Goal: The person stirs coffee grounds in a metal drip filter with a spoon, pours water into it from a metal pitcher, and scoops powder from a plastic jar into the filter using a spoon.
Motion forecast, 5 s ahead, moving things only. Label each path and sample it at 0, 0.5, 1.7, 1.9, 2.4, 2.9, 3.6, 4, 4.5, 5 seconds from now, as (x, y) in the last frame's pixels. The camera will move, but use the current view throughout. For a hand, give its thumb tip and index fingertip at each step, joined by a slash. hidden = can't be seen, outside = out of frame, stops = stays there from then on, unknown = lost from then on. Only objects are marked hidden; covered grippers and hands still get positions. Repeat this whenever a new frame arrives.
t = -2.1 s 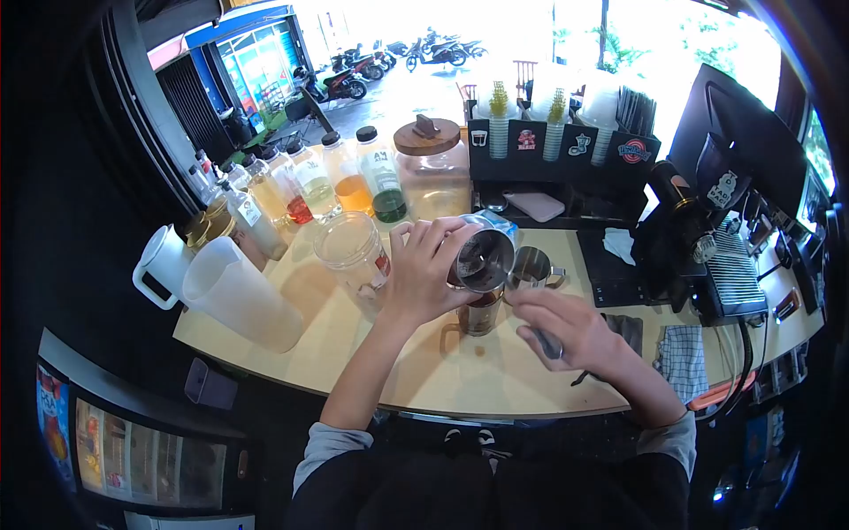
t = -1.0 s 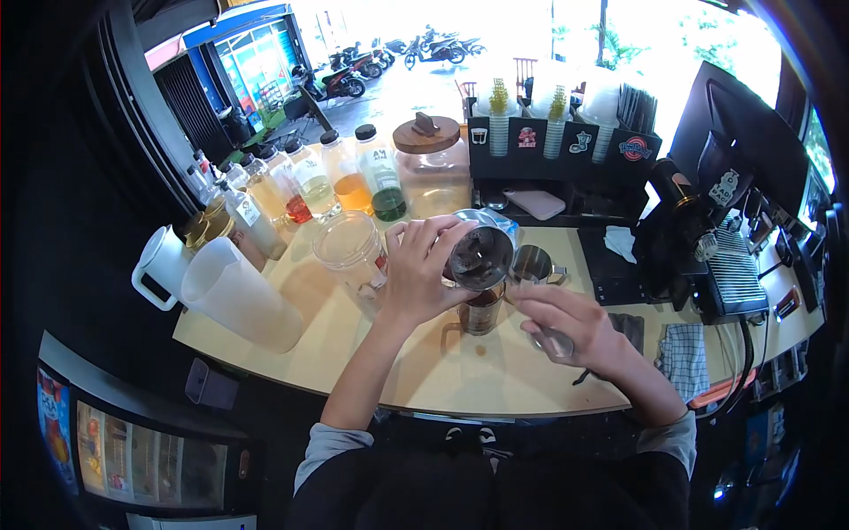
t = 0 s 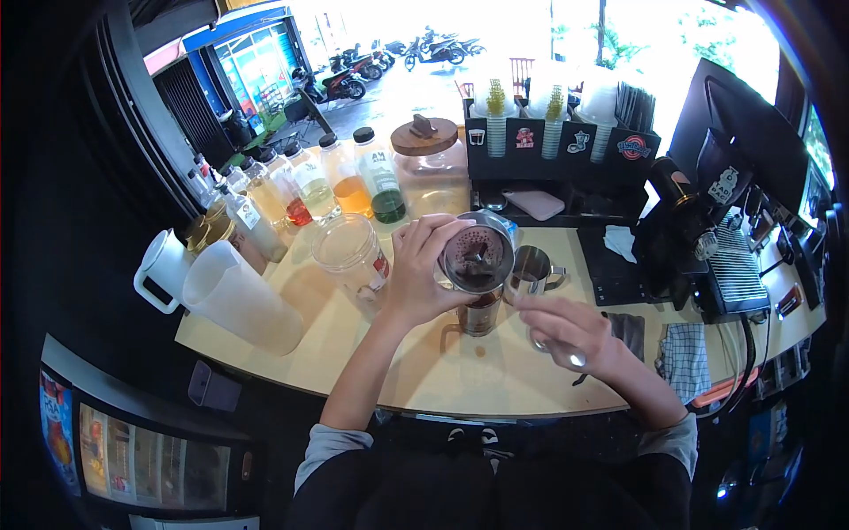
long metal spoon: (525, 314) (527, 308) (526, 302) (537, 294) (525, 275) (505, 273) (432, 237) stops
small metal pitcher: (529, 270) (529, 270) (529, 270) (529, 270) (529, 270) (532, 275) (535, 278) (554, 230) (513, 215) (507, 221)
left hand: (478, 290)/(470, 222) (475, 288)/(471, 229) (470, 294)/(470, 235) (475, 296)/(463, 229) (481, 297)/(470, 232) (482, 270)/(488, 252) (437, 239)/(441, 230) (424, 231)/(433, 228) (432, 235)/(438, 232) (430, 236)/(437, 231)
right hand: (527, 331)/(524, 313) (527, 326)/(522, 310) (531, 328)/(519, 309) (549, 315)/(537, 298) (534, 289)/(523, 273) (518, 287)/(495, 264) (553, 273)/(554, 280) (582, 209)/(588, 217) (523, 193)/(544, 190) (513, 200)/(534, 192)

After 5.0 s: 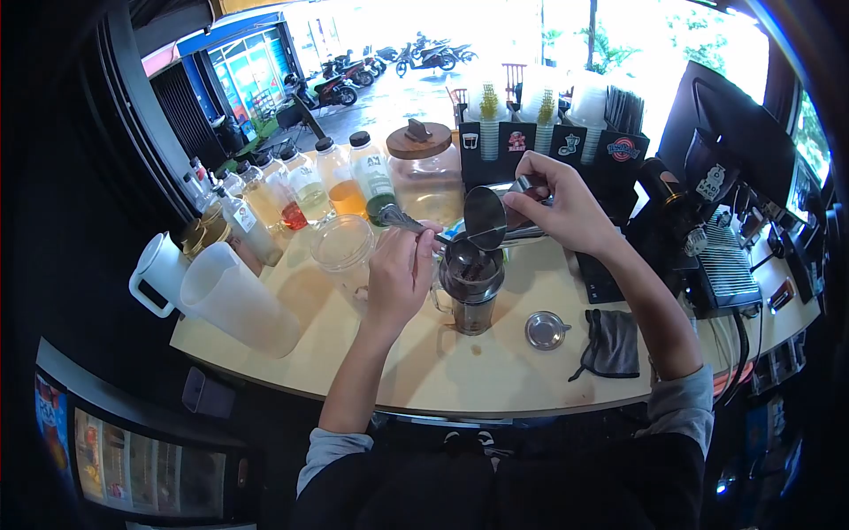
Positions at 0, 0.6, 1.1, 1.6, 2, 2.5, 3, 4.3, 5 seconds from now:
long metal spoon: (426, 232) (425, 232) (415, 234) (420, 238) (420, 243) (428, 243) (438, 247) (507, 274) (518, 262)
small metal pitcher: (503, 217) (504, 220) (513, 217) (498, 220) (498, 209) (528, 222) (540, 265) (531, 281) (531, 281)
left hand: (428, 234)/(435, 229) (427, 233)/(433, 230) (411, 233)/(419, 228) (418, 239)/(422, 235) (414, 241)/(421, 234) (426, 241)/(432, 233) (439, 246)/(444, 241) (481, 291)/(456, 233) (471, 294)/(463, 228)
right hand: (507, 199)/(528, 191) (509, 205)/(529, 194) (520, 203)/(541, 193) (503, 208)/(523, 195) (505, 200)/(522, 188) (541, 207)/(561, 201) (558, 246)/(568, 250) (508, 283)/(498, 271) (549, 250)/(532, 248)

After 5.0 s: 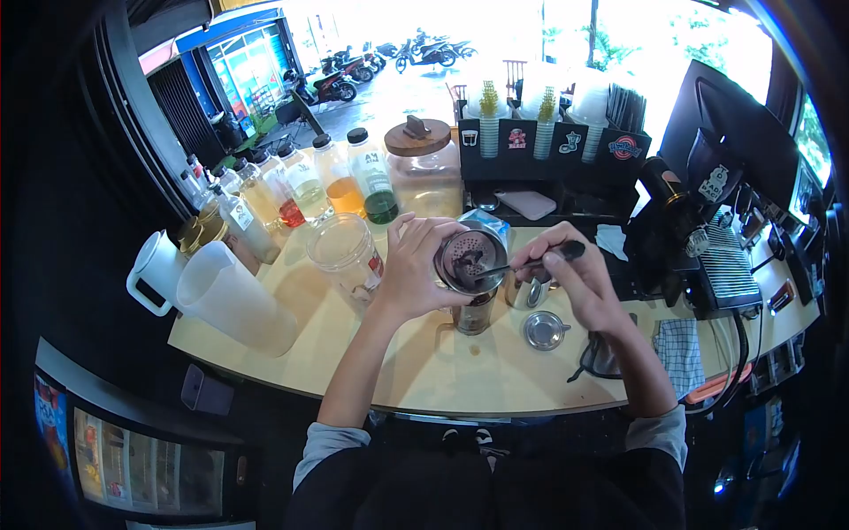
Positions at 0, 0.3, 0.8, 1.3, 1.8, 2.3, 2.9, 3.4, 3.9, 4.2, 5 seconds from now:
long metal spoon: (517, 264) (524, 256) (523, 259) (530, 236) (547, 233) (605, 265) (528, 331) (502, 348) (501, 341) (488, 355) (488, 355)
clear plastic jar with red label: (349, 261) (349, 261) (349, 261) (349, 261) (349, 261) (349, 261) (349, 261) (349, 261) (349, 261) (349, 261) (396, 307)
left hand: (470, 294)/(462, 228) (467, 294)/(460, 230) (467, 293)/(462, 230) (465, 283)/(451, 218) (472, 281)/(456, 223) (476, 289)/(459, 235) (479, 289)/(458, 234) (481, 296)/(455, 230) (412, 305)/(362, 260) (379, 302)/(326, 271) (392, 339)/(361, 286)
right hand: (549, 252)/(533, 249) (555, 235)/(536, 242) (548, 241)/(530, 248) (573, 217)/(551, 220) (588, 226)/(573, 223) (658, 275)/(641, 258) (529, 351)/(521, 337) (502, 391)/(503, 366) (494, 389)/(495, 366) (427, 396)/(425, 383) (391, 317)/(395, 318)

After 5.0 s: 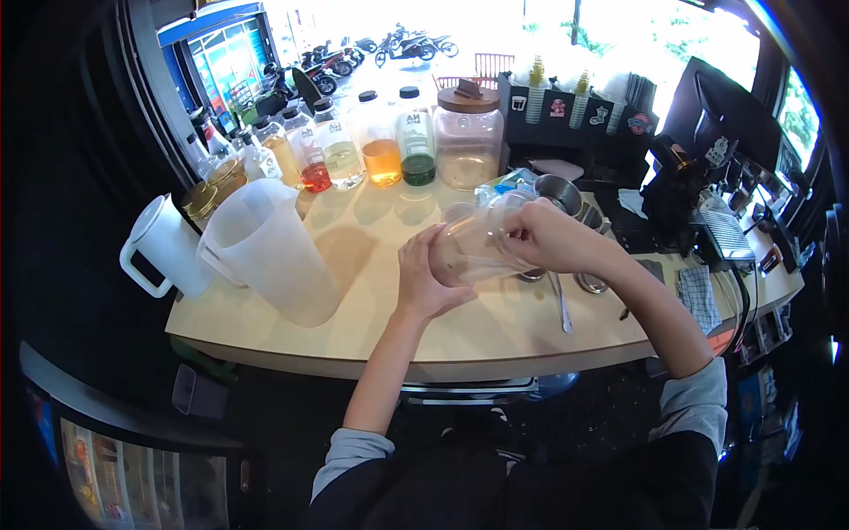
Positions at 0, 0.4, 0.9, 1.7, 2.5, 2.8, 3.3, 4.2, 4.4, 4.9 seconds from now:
clear plastic jar with red label: (483, 244) (491, 249) (498, 256) (498, 258) (501, 255) (502, 249) (466, 223) (441, 215) stops
translucent plastic spoon: hidden hidden hidden hidden (526, 256) (534, 238) (592, 190) stops
left hand: (467, 285)/(441, 226) (468, 292)/(447, 230) (473, 296)/(456, 235) (474, 298)/(457, 236) (473, 296)/(455, 236) (474, 294)/(452, 234) (474, 275)/(431, 230) (470, 270)/(442, 231) stops
right hand: (508, 238)/(506, 242) (485, 272)/(477, 257) (509, 275)/(506, 272) (518, 276)/(519, 265) (542, 260)/(529, 262) (561, 243)/(547, 243) (623, 193)/(610, 195) (615, 195)/(607, 190) (614, 195)/(604, 187) (623, 200)/(613, 190)

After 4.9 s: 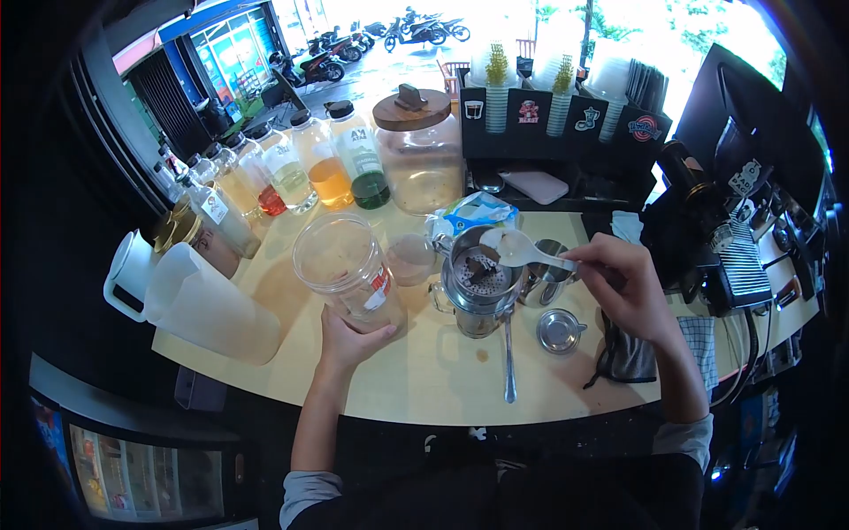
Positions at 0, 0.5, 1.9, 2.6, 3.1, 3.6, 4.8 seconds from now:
clear plastic jar with red label: (349, 273) (349, 276) (336, 273) (356, 289) (359, 289) (357, 285) (331, 270)
translucent plastic spoon: (540, 256) (530, 262) (322, 274) hidden hidden hidden (545, 244)
left hand: (393, 329)/(367, 282) (397, 328)/(371, 285) (377, 322)/(326, 281) (380, 336)/(327, 282) (382, 337)/(328, 282) (379, 334)/(326, 281) (380, 319)/(323, 276)
right hand: (587, 269)/(571, 255) (585, 286)/(571, 268) (329, 247)/(333, 251) (348, 304)/(352, 295) (359, 299)/(363, 291) (347, 292)/(351, 288) (601, 245)/(582, 239)

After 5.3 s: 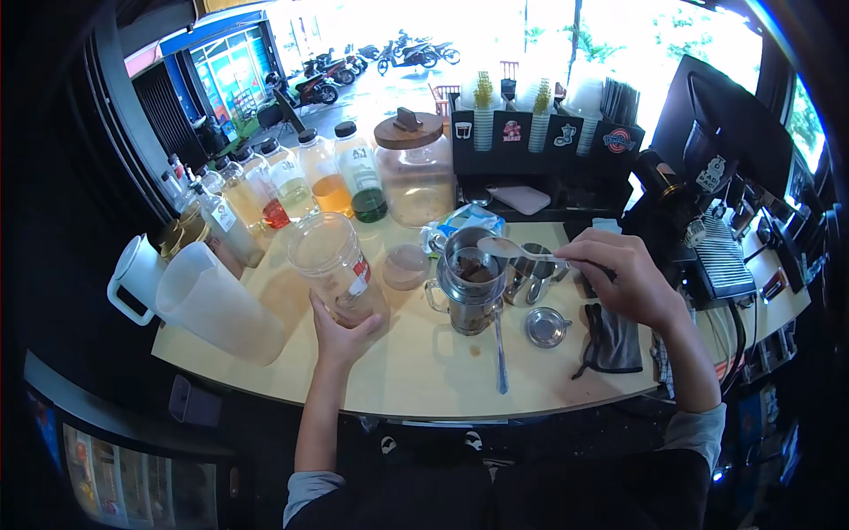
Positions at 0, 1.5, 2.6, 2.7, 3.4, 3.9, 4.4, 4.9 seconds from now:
small metal pitcher: (529, 276) (526, 274) (526, 210) (522, 212) (511, 219) (511, 219) (513, 211) (502, 204)
left hand: (377, 315)/(325, 278) (481, 296)/(434, 239) stops
right hand: (580, 261)/(563, 253) (552, 272)/(553, 279) (542, 197)/(558, 187) (538, 200)/(555, 188) (527, 209)/(542, 196) (530, 212)/(545, 194) (530, 206)/(548, 189) (513, 199)/(530, 185)

